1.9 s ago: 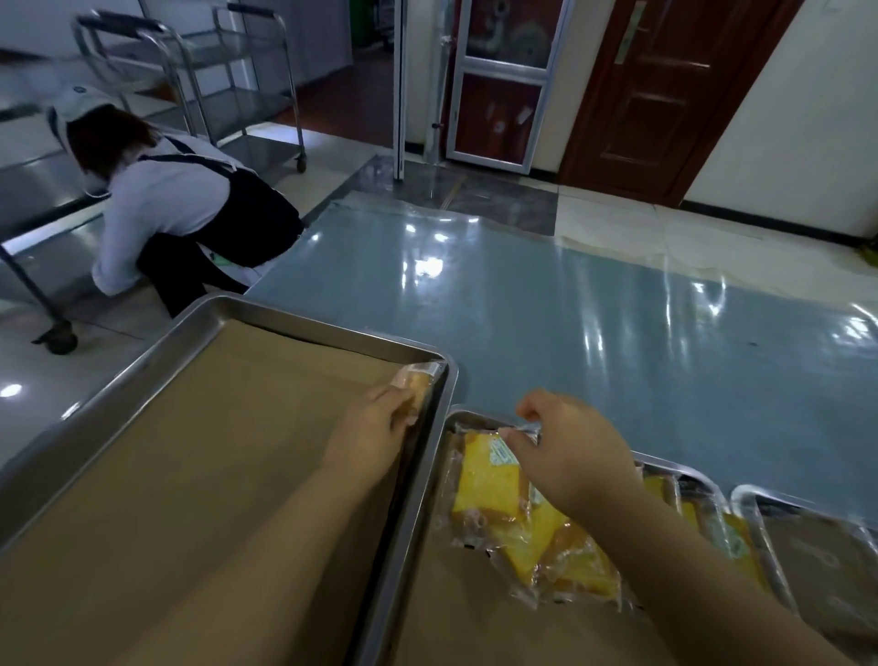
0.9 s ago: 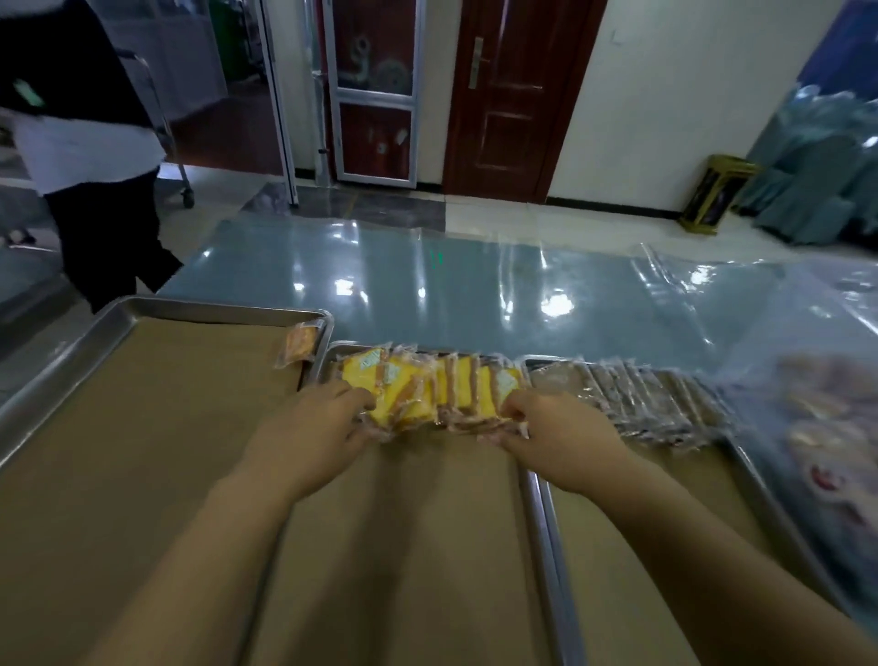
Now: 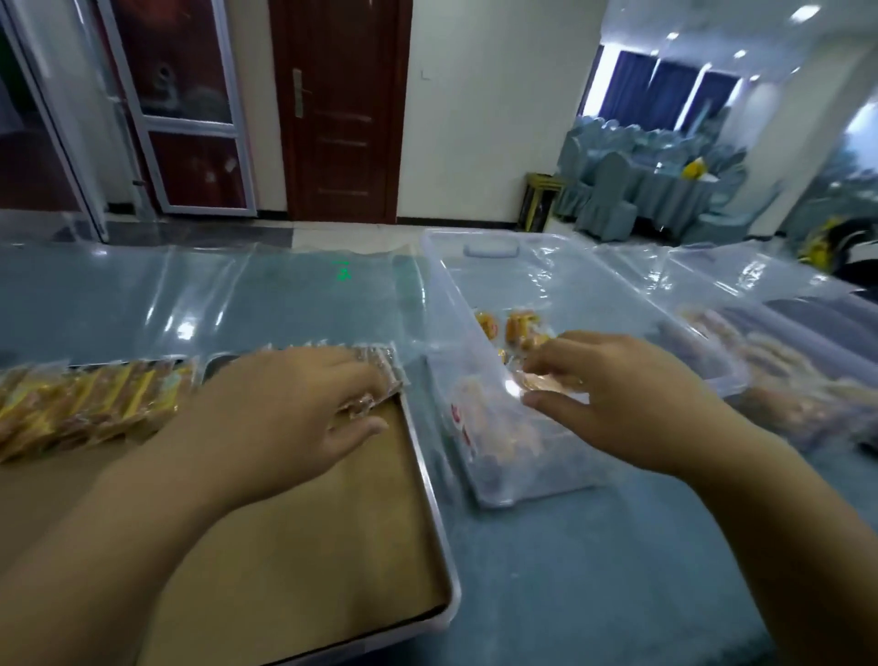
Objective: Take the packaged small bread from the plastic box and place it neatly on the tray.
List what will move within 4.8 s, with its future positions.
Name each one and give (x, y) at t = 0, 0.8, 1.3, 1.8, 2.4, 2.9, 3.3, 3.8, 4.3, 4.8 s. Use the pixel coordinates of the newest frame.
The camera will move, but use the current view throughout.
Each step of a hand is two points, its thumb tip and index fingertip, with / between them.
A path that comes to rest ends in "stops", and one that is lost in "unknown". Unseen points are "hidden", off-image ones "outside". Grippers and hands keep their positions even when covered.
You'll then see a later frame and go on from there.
bunch of wrapped small breads: hidden hidden hidden hidden (524, 383) (517, 400) (525, 364) (539, 260) (235, 463) outside
bunch of wrapped small breads: hidden (597, 406) (594, 423) (597, 416) (623, 386) (617, 383) (607, 361) (611, 242) (401, 392) (82, 576)
left hand: (390, 423)/(384, 399) (531, 383)/(531, 371) (497, 388)/(502, 387) (484, 402)/(492, 401) (535, 364)/(534, 362) (540, 389)/(530, 378) (525, 343)/(528, 340) (529, 241)/(522, 252) (191, 440)/(169, 473) outside
right hand: (516, 393)/(513, 370) (599, 380)/(583, 363) (576, 405)/(567, 404) (586, 403)/(555, 392) (612, 369)/(596, 366) (606, 368)/(594, 366) (598, 348)/(576, 332) (598, 248)/(608, 213) (390, 381)/(419, 332) (97, 557)/(130, 485)

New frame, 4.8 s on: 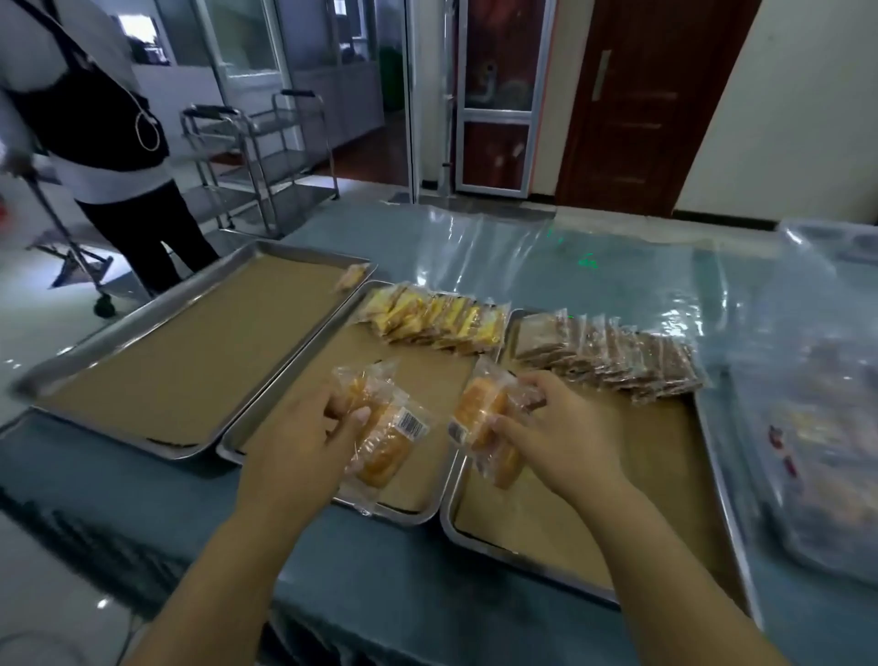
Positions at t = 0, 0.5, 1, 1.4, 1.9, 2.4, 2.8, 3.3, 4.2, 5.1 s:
bunch of wrapped small breads: (377, 426) (272, 349) (216, 302) (230, 262) (278, 236) (275, 241) (283, 248) (286, 243) (201, 209) hidden
bunch of wrapped small breads: (488, 423) (347, 335) (252, 298) (260, 265) (296, 250) (292, 239) (298, 244) (295, 238) (224, 213) hidden
left hand: (361, 408)/(341, 425) (263, 345)/(253, 354) (225, 303)/(212, 308) (246, 261)/(239, 265) (296, 251)/(292, 249) (283, 277)/(297, 252) (291, 277)/(301, 269) (298, 270)/(301, 250) (270, 259)/(284, 243) (644, 447)/(654, 414)
right hand: (491, 416)/(510, 377) (361, 343)/(382, 324) (287, 311)/(298, 299) (293, 274)/(300, 272) (314, 258)/(326, 258) (312, 269)/(321, 249) (318, 275)/(321, 266) (322, 269)/(325, 261) (316, 281)/(345, 266) (859, 492)/(869, 458)

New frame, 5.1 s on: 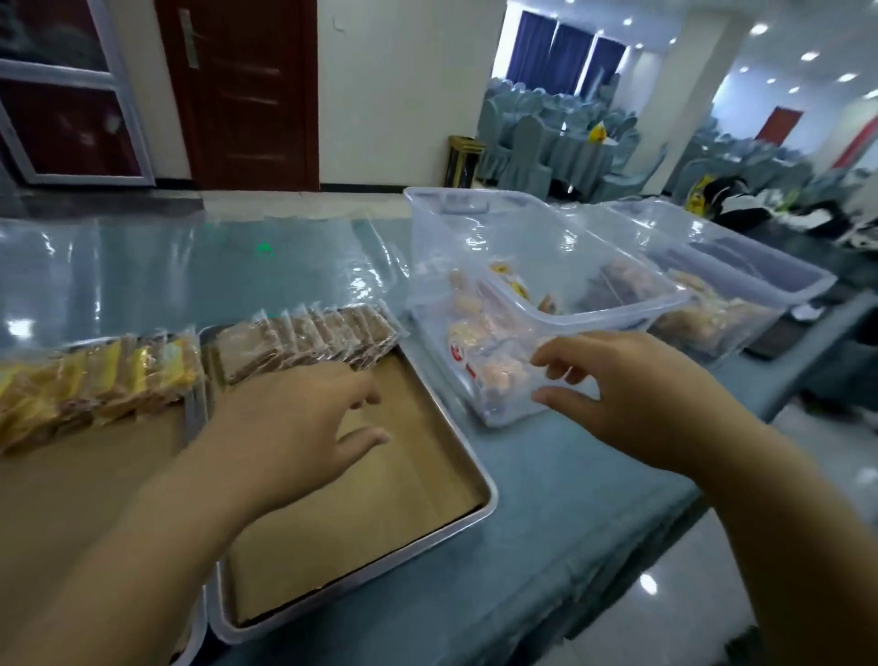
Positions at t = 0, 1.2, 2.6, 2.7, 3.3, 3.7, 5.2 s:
bunch of wrapped small breads: hidden (524, 352) (516, 338) (513, 329) (512, 310) (517, 296) outside
bunch of wrapped small breads: hidden (563, 338) (554, 330) (548, 310) (545, 298) (556, 285) (189, 499)
left hand: (399, 432)/(393, 395) (507, 335)/(511, 324) (510, 326)/(518, 311) (508, 317)/(510, 312) (509, 301)/(502, 299) (505, 288)/(496, 282) outside
right hand: (526, 391)/(519, 362) (560, 319)/(547, 311) (554, 322)/(546, 319) (548, 309)/(552, 301) (551, 299)/(556, 297) (553, 287)/(559, 278) (219, 497)/(224, 467)

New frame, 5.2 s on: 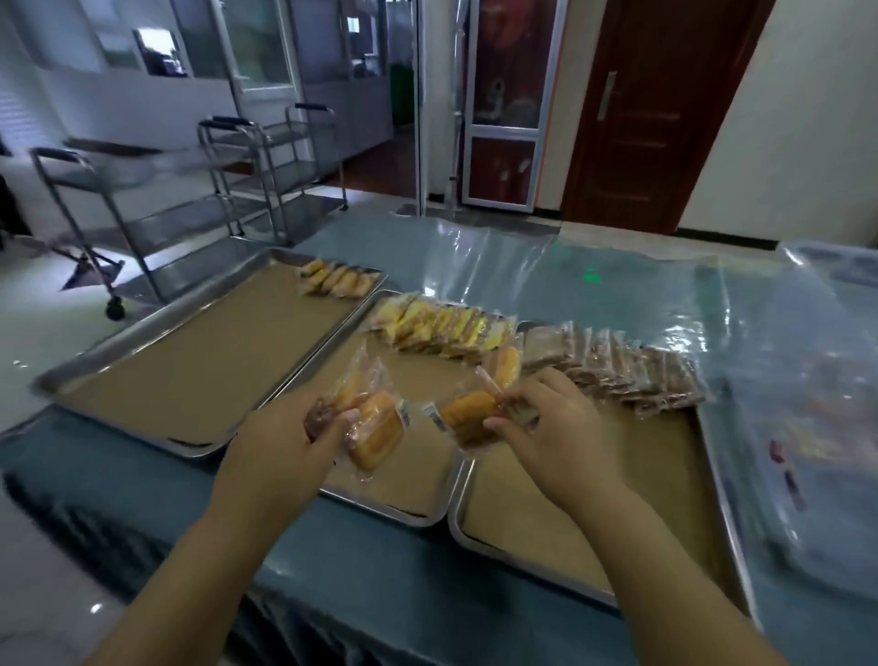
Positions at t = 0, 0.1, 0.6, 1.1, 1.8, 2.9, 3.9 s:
bunch of wrapped small breads: (368, 416) (331, 409) (256, 319) (219, 279) (233, 222) (239, 236) (154, 222)
bunch of wrapped small breads: (477, 402) (437, 393) (326, 306) (253, 265) (245, 222) (242, 228) (175, 226)
left hand: (349, 412)/(338, 430) (318, 405)/(305, 421) (250, 320)/(241, 326) (223, 287)/(209, 289) (252, 244)/(252, 244) (259, 276)/(265, 256) (262, 310)/(270, 294)
right hand: (488, 421)/(500, 403) (449, 410)/(459, 394) (339, 324)/(353, 316) (278, 289)/(287, 286) (266, 248)/(273, 247) (284, 259)/(284, 255) (317, 326)/(346, 310)

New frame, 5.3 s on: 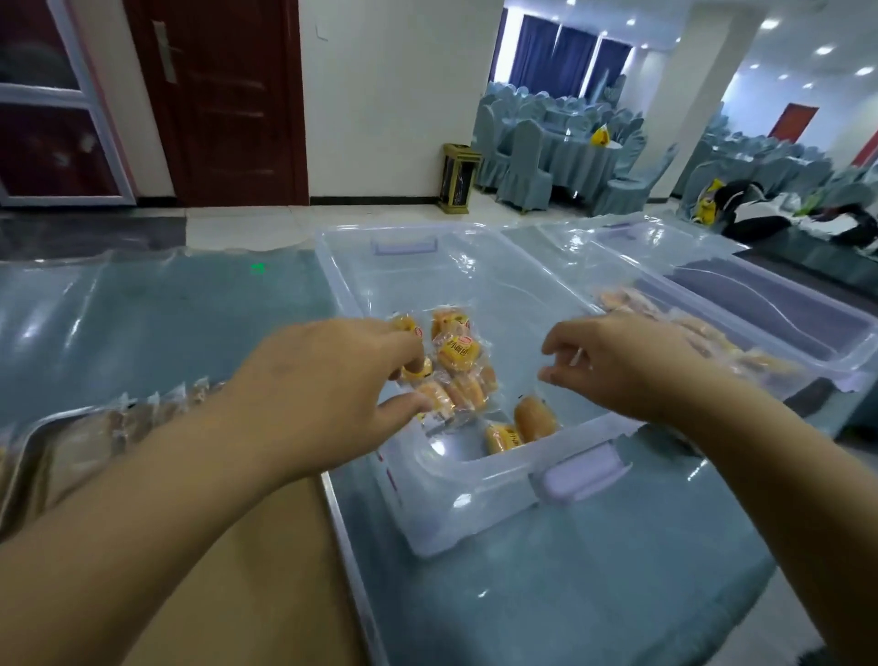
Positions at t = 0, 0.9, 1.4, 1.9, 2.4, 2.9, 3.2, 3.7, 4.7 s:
bunch of yellow-label small breads: (431, 401) (431, 401) (431, 401) (431, 410) (435, 401) (437, 404) (446, 365) (434, 239) hidden
bunch of yellow-label small breads: (521, 427) (521, 427) (525, 441) (530, 455) (520, 436) (526, 418) (519, 374) (518, 261) outside

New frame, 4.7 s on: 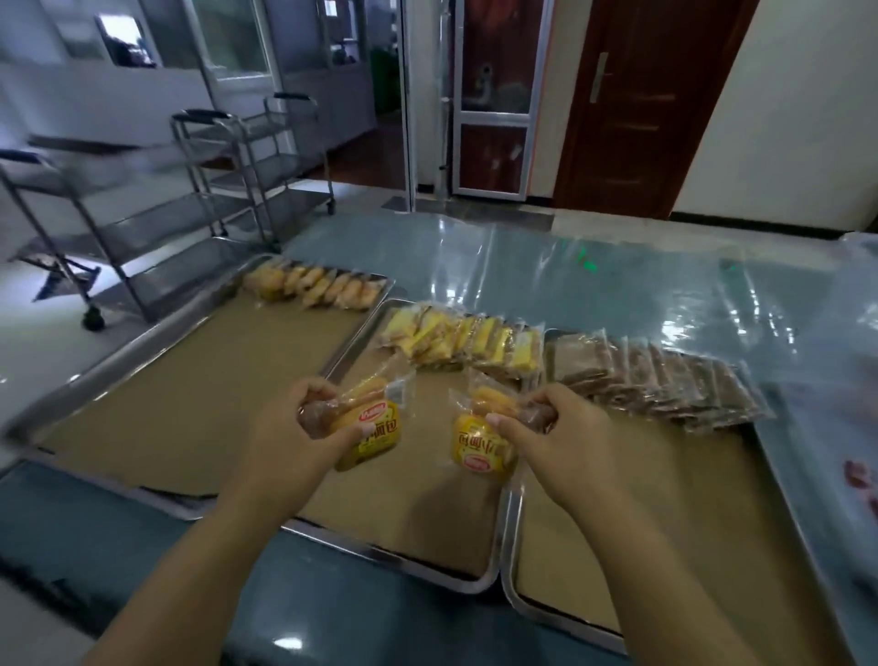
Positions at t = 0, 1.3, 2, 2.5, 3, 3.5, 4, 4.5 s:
bunch of yellow-label small breads: (368, 416) (296, 303) (313, 323) (313, 309) (311, 312) (311, 312) hidden hidden
bunch of yellow-label small breads: (486, 430) (316, 301) (339, 322) (342, 315) (340, 319) (340, 319) hidden hidden
left hand: (367, 429)/(348, 401) (291, 307)/(286, 294) (300, 338)/(309, 310) (303, 332)/(309, 303) (300, 343)/(300, 332) (432, 460)/(425, 440) (760, 543)/(737, 512) outside
right hand: (488, 419)/(520, 418) (301, 291)/(315, 296) (317, 332)/(335, 315) (327, 315)/(348, 307) (349, 328)/(369, 319) (525, 490)/(548, 468) outside outside

